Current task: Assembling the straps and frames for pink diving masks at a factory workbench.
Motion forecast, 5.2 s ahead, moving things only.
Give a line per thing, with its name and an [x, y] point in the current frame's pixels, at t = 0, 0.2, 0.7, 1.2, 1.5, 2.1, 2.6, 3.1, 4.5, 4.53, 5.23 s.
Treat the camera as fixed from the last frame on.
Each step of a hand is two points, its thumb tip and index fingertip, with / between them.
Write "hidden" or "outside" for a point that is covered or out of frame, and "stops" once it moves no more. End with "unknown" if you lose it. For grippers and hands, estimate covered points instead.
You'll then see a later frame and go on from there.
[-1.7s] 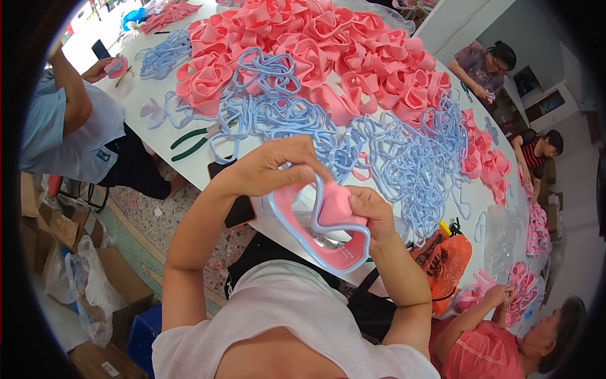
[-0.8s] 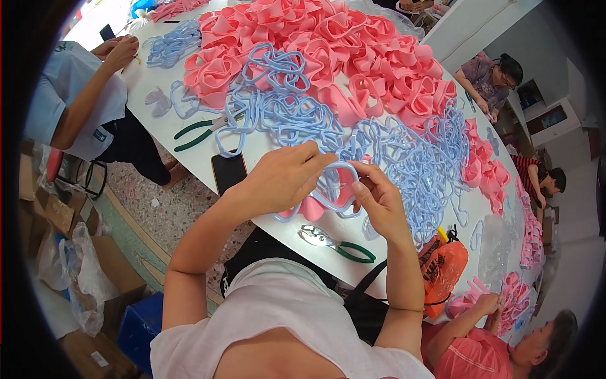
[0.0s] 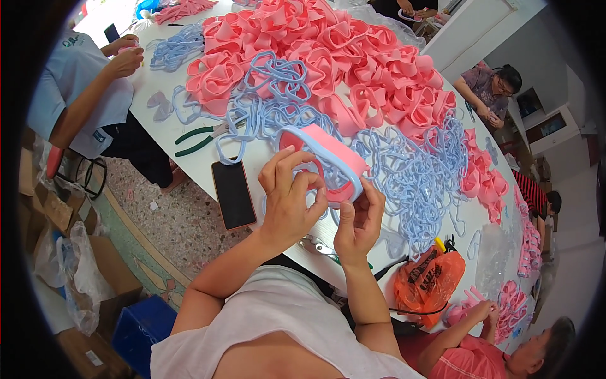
pink diving mask with blue frame: [322, 164] [322, 160] [323, 163] [321, 164] [328, 163] [330, 169] [389, 169] [475, 216] [470, 209] stops
light blue mask frame: hidden hidden hidden hidden hidden hidden hidden hidden [362, 128] [362, 127] [362, 110]
left hand: [319, 189]/[316, 181] [316, 189]/[314, 184] [317, 190]/[314, 186] [319, 198]/[318, 197] [314, 201]/[312, 192] [300, 167]/[291, 139] [270, 146]/[275, 137] [265, 157]/[271, 153] [322, 186]/[328, 172] [321, 182]/[326, 169] [330, 140]/[326, 121]
right hand: [341, 200]/[361, 178] [341, 200]/[361, 180] [335, 205]/[358, 185] [339, 208]/[359, 187] [351, 202]/[365, 182] [350, 194]/[365, 171] [403, 183]/[405, 171] [462, 216]/[473, 213] [369, 171]/[367, 160] [369, 172]/[367, 161] [376, 153]/[377, 142]

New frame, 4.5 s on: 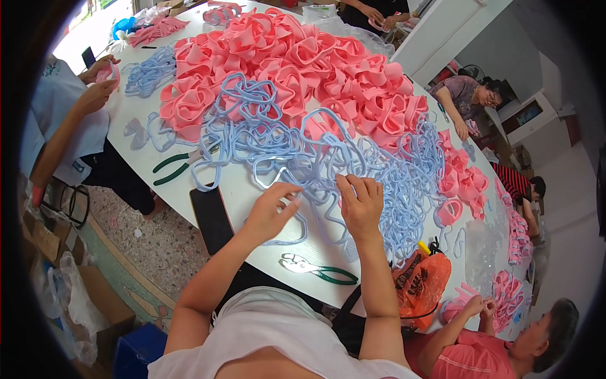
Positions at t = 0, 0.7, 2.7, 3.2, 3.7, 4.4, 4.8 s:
light blue mask frame: [333, 144] [332, 127] [285, 206] [251, 176] [258, 182] [286, 207] [288, 197]
pink silicone mask skirt: [322, 127] [322, 127] [322, 127] [322, 127] [350, 124] [288, 199] [286, 191]
left hand: [297, 202]/[301, 189] [303, 161]/[298, 141] [279, 207]/[275, 185] [206, 174]/[218, 175] [207, 181]/[223, 182] [245, 191]/[259, 197] [270, 174]/[265, 167]
right hand: [344, 187]/[341, 177] [349, 169]/[349, 158] [306, 198]/[304, 190] [344, 144]/[349, 136] [344, 127]/[349, 124] [321, 199]/[315, 191] [314, 199]/[317, 199]

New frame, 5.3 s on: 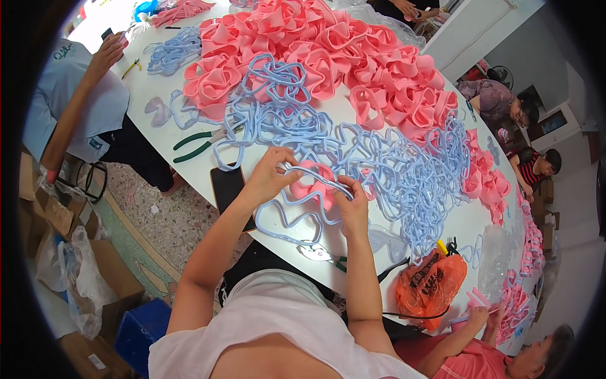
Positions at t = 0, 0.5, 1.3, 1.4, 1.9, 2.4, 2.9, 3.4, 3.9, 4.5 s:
light blue mask frame: [312, 188] [310, 196] [316, 194] [314, 194] [313, 198] [313, 200] [314, 202] [316, 203] [321, 206] [336, 201]
pink silicone mask skirt: [313, 185] [311, 193] [313, 202] [311, 199] [311, 202] [313, 204] [313, 201] [317, 204] [323, 211] [337, 203]
left hand: [300, 173]/[293, 164] [287, 192]/[285, 184] [294, 181]/[297, 170] [294, 181]/[297, 170] [293, 184]/[295, 172] [294, 183]/[300, 176] [285, 184]/[293, 175] [284, 183]/[292, 172] [293, 186]/[302, 175] [305, 180]/[312, 170]
right hand: [334, 190]/[339, 177] [334, 196]/[335, 182] [343, 196]/[349, 176] [338, 198]/[344, 180] [338, 197]/[343, 179] [338, 193]/[343, 187] [345, 201]/[340, 183] [366, 217]/[337, 195] [344, 243]/[322, 200] [310, 226]/[336, 187]

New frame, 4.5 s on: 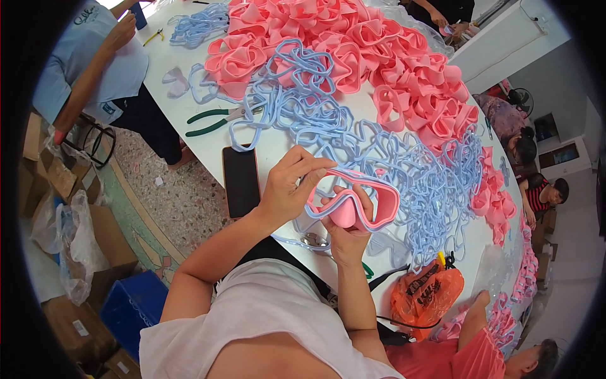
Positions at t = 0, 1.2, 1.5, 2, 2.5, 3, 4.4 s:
pink silicone mask skirt: [350, 200] [348, 191] [345, 194] [341, 193] [339, 206] [345, 205] [340, 205]
left hand: [323, 172]/[331, 163] [318, 168]/[325, 156] [315, 170]/[325, 159] [313, 171]/[323, 160] [325, 186]/[330, 169] [327, 231]/[338, 173] [327, 224]/[332, 175]
right hand: [320, 219]/[351, 184] [378, 219]/[364, 177] [378, 209]/[373, 175] [363, 197]/[380, 173] [360, 194]/[365, 181] [372, 196]/[376, 185] [376, 200]/[377, 186]

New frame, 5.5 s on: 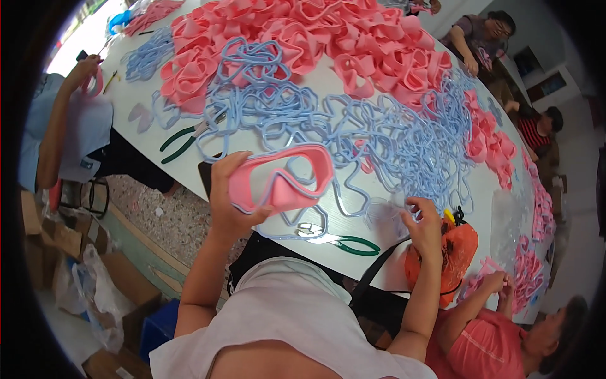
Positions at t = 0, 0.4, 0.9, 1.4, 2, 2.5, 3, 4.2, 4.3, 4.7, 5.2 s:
light blue mask frame: [280, 177] [318, 186] [321, 187] [324, 193] [319, 194] [322, 173] [330, 175] [323, 148] [320, 151] [318, 170] [311, 182]
pink silicone mask skirt: [281, 181] [318, 189] [322, 191] [326, 196] [320, 197] [322, 177] [329, 180] [323, 152] [320, 155] [318, 173] [311, 185]
clear mask lens: [385, 217] [320, 192] [318, 193] [318, 199] [317, 197] [322, 173] [330, 172] [324, 145] [321, 148] [319, 166] [311, 177]
left hand: [276, 201]/[243, 153] [318, 215]/[287, 162] [330, 225]/[297, 180] [323, 228]/[301, 204] [313, 224]/[304, 196] [314, 176]/[314, 164] [295, 165]/[310, 150] [296, 149]/[288, 119] [294, 152]/[286, 120] [301, 202]/[312, 153] [301, 208]/[290, 164]
right hand: [404, 214]/[409, 202] [364, 198]/[355, 174] [343, 205]/[334, 177] [340, 206]/[332, 179] [337, 204]/[340, 182] [332, 176]/[344, 166] [340, 178]/[351, 169] [356, 163]/[365, 152] [356, 164]/[364, 154] [363, 179]/[366, 163] [374, 183]/[354, 152]

